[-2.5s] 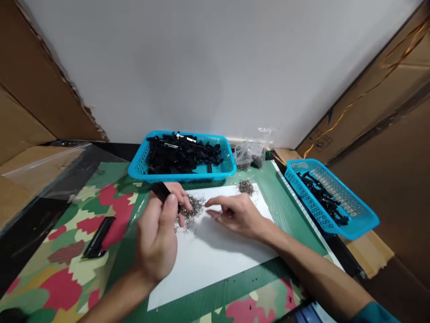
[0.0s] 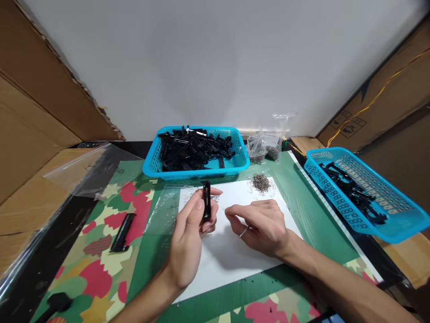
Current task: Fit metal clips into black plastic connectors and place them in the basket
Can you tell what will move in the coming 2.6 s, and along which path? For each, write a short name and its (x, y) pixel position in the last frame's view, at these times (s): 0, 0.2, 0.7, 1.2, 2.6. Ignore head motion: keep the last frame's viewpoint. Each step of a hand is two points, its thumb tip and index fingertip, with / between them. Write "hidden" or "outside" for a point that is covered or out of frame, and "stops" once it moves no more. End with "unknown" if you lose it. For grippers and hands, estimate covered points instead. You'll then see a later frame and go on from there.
black plastic connector: (207, 201) (213, 199) (219, 204) (219, 206) (231, 206)
thin metal pin: (244, 231) (243, 235) (239, 239) (242, 230) hidden
left hand: (206, 196)/(219, 196) (210, 197)/(220, 194) (216, 204)/(222, 197) (215, 205)/(222, 200) (227, 213)/(224, 209)
right hand: (236, 211)/(228, 221) (234, 214)/(226, 222) (234, 217)/(225, 225) (236, 214)/(222, 221) (241, 206)/(237, 205)

